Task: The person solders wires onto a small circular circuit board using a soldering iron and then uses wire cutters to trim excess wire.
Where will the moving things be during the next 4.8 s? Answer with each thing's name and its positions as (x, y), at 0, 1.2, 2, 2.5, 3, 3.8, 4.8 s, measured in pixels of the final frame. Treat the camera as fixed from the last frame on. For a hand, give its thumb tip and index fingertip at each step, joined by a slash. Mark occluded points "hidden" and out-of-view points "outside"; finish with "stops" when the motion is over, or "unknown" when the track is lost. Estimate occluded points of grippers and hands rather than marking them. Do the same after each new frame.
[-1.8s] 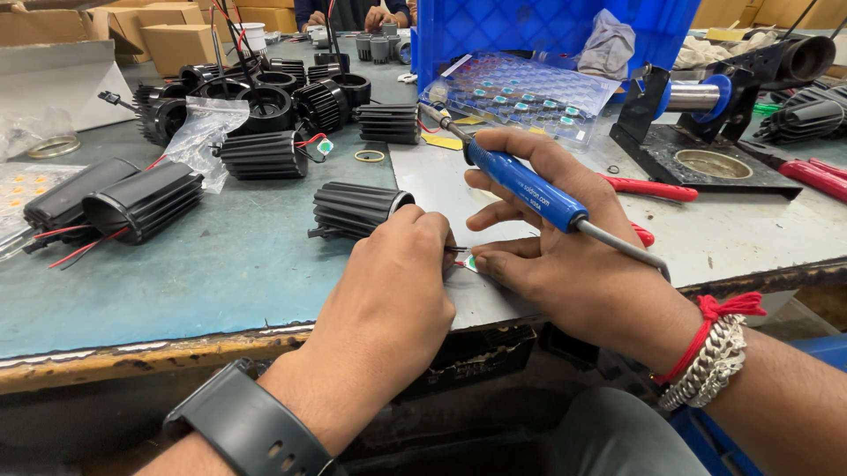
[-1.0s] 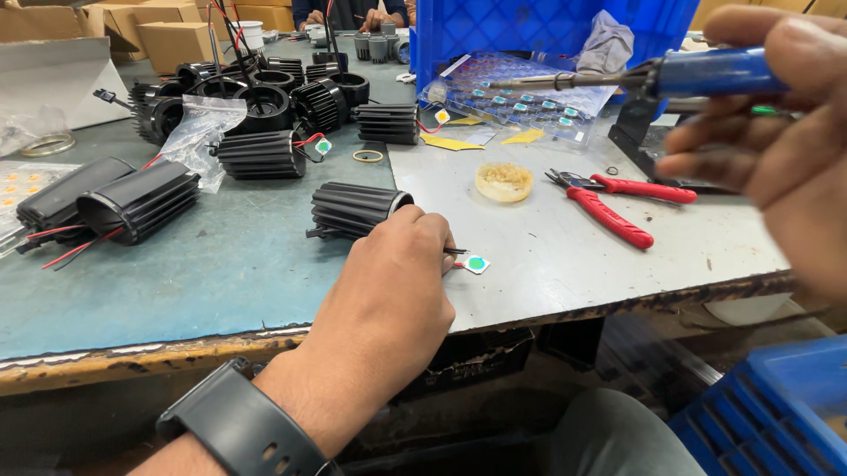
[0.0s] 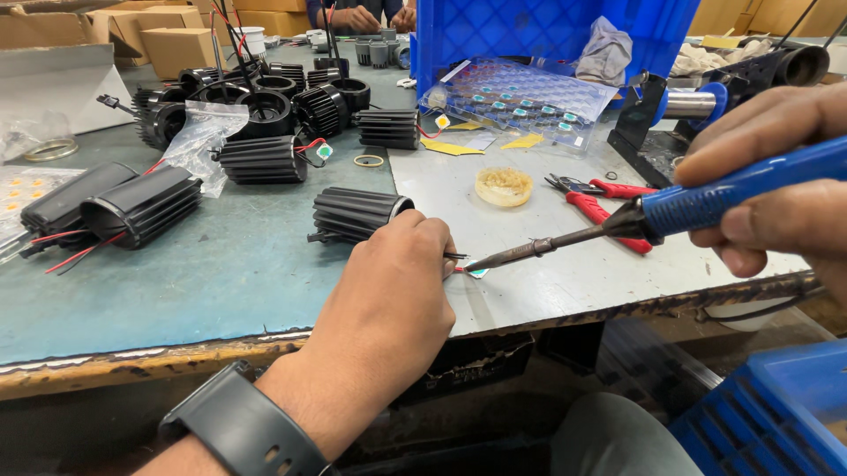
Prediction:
blue soldering iron: (675, 210) (679, 168) (710, 57) (741, 68) (662, 178) (671, 169) (656, 177)
right hand: (745, 213)/(712, 178) (761, 178)/(725, 134) (757, 58)/(751, 32) (766, 66)/(760, 56) (710, 191)/(676, 149) (722, 182)/(695, 147) (713, 195)/(685, 158)

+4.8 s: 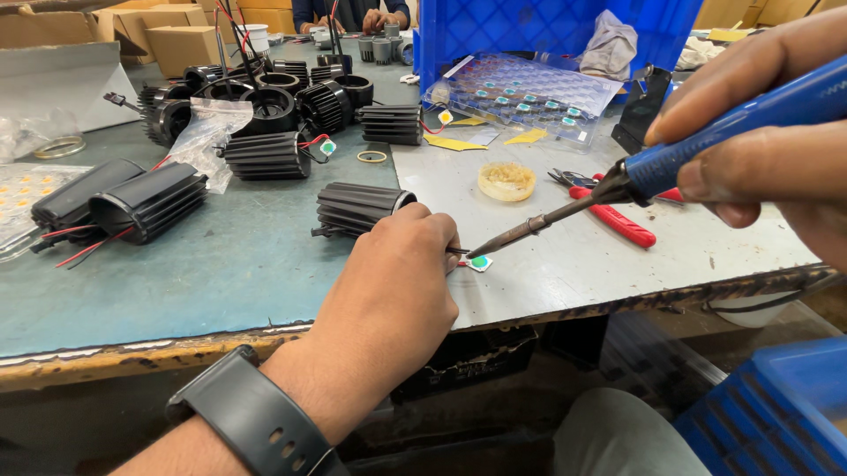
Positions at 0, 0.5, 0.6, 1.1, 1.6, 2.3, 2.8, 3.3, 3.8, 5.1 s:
blue soldering iron: (656, 169) (650, 172) (650, 172) (652, 162) (646, 171) (669, 135) (650, 81) (507, 162) (498, 168) (508, 130)
left hand: (427, 271)/(444, 258) (426, 275)/(446, 257) (429, 273)/(446, 259) (440, 265)/(447, 261) (425, 274)/(445, 259) (435, 271)/(449, 257) (426, 270)/(442, 255) (426, 260)/(434, 247) (442, 251)/(445, 246) (377, 264)/(379, 182)
right hand: (713, 186)/(685, 150) (702, 189)/(670, 150) (699, 185)/(667, 151) (700, 170)/(676, 138) (702, 178)/(666, 144) (713, 150)/(699, 101) (634, 109)/(624, 63) (475, 256)/(473, 146) (471, 267)/(462, 152) (465, 248)/(484, 106)

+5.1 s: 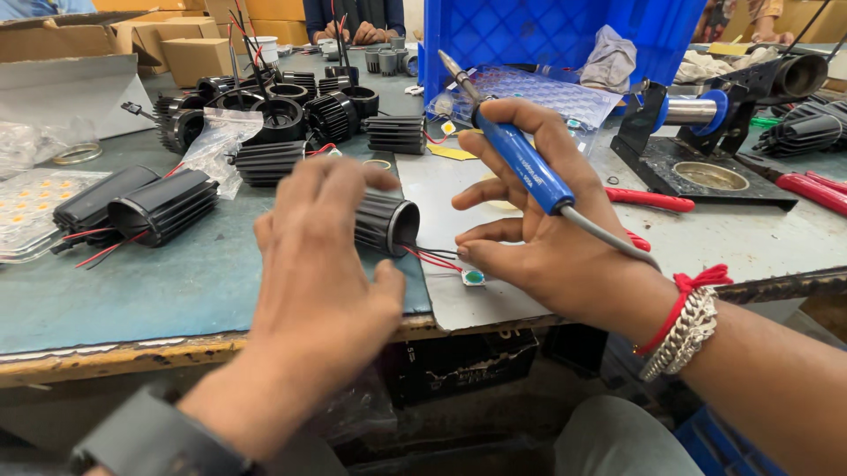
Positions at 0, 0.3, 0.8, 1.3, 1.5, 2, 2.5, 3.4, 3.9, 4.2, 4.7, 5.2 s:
blue soldering iron: (506, 141) (492, 149) (487, 151) (477, 154) (484, 139) (505, 129) (512, 138) (493, 151) (462, 163) (453, 163) (479, 164) (481, 165)
black finned lamp housing with wires: (377, 222) (376, 224) (375, 228) (378, 229) (377, 229) (377, 228) (378, 227) (381, 236) (391, 239) (393, 226) (393, 221) (392, 218)
small white and green LED circuit board: (472, 276) (472, 276) (466, 288) (470, 281) (472, 269) (470, 283) (467, 285) (463, 294) (461, 299) (450, 289) (440, 266) (445, 266)
left hand: (380, 267)/(383, 190) (361, 258)/(394, 197) (362, 248)/(383, 201) (366, 246)/(385, 205) (370, 247)/(385, 205) (371, 247)/(385, 207) (375, 249)/(387, 206) (402, 246)/(419, 243) (419, 257)/(424, 259) (425, 264)/(418, 267) (434, 276)/(420, 274) (441, 277)/(422, 272)
right hand: (465, 254)/(483, 119) (456, 253)/(464, 123) (448, 257)/(457, 127) (442, 261)/(444, 123) (446, 255)/(460, 124) (457, 248)/(477, 100) (488, 258)/(490, 111) (479, 283)/(466, 119) (470, 295)/(438, 128) (457, 281)/(424, 133) (442, 259)/(453, 126) (446, 260)/(453, 131)

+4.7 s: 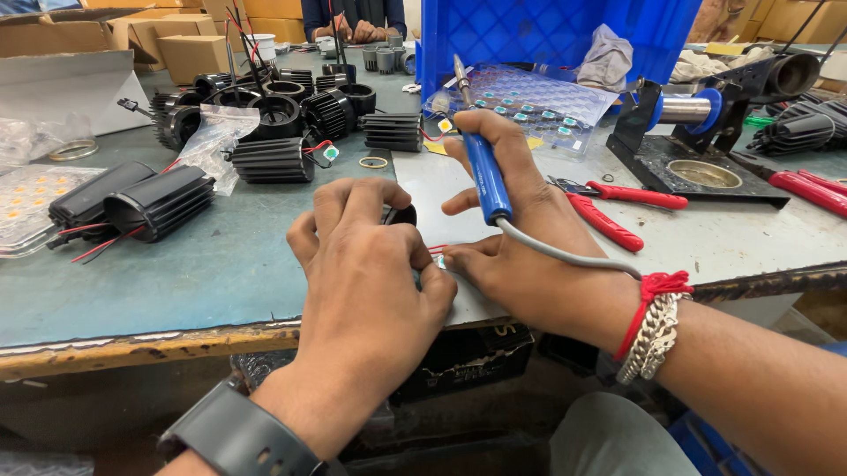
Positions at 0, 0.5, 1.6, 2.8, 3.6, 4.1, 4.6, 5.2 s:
blue soldering iron: (480, 159) (482, 159) (470, 165) (465, 170) (470, 172) (489, 149) (688, 20) (645, 147)
black finned lamp housing with wires: (393, 216) (392, 213) (389, 215) (371, 214) stops
right hand: (443, 254)/(454, 120) (446, 256)/(454, 124) (446, 261)/(438, 135) (452, 259)/(439, 147) (450, 256)/(443, 144) (454, 234)/(463, 127) (771, 30)/(736, 43) (714, 146)/(675, 118)

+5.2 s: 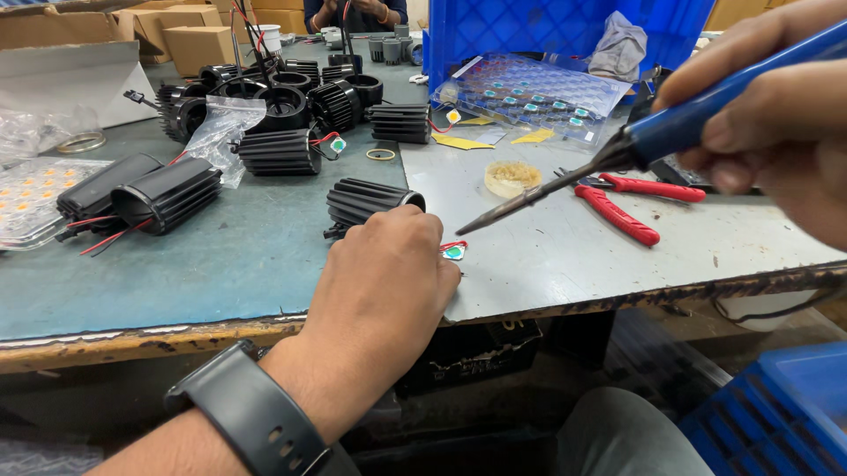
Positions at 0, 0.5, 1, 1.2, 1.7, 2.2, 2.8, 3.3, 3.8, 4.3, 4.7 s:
blue soldering iron: (659, 135) (619, 157) (592, 144) (600, 134) (706, 27) (651, 36) outside (633, 90) (552, 118) (548, 117) (561, 101)
right hand: (731, 133)/(691, 105) (680, 163)/(635, 135) (654, 144)/(604, 129) (654, 120)/(634, 126) (754, 22)/(744, 4) (674, 61)/(678, 11) outside/(721, 10) (549, 162)/(597, 63) (497, 197)/(533, 99) (494, 193)/(528, 95) (504, 190)/(543, 77)

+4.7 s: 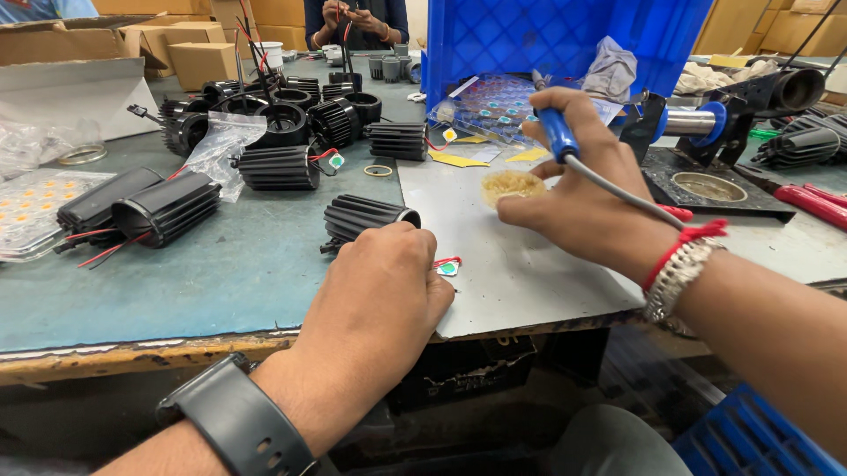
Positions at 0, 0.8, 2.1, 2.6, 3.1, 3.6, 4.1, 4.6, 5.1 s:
blue soldering iron: (553, 126) (614, 134) (617, 195) (637, 173) (615, 195) (667, 116) (578, 147) (564, 131) (675, 84)
small round tub of yellow flux: (512, 189) (523, 241) stops
right hand: (499, 208)/(535, 102) (572, 154)/(578, 111) (679, 196)/(641, 169) (720, 172)/(669, 141) (692, 197)/(636, 166) (722, 127)/(708, 97) (550, 176)/(550, 137) (564, 148)/(555, 96) (762, 77)/(723, 62)

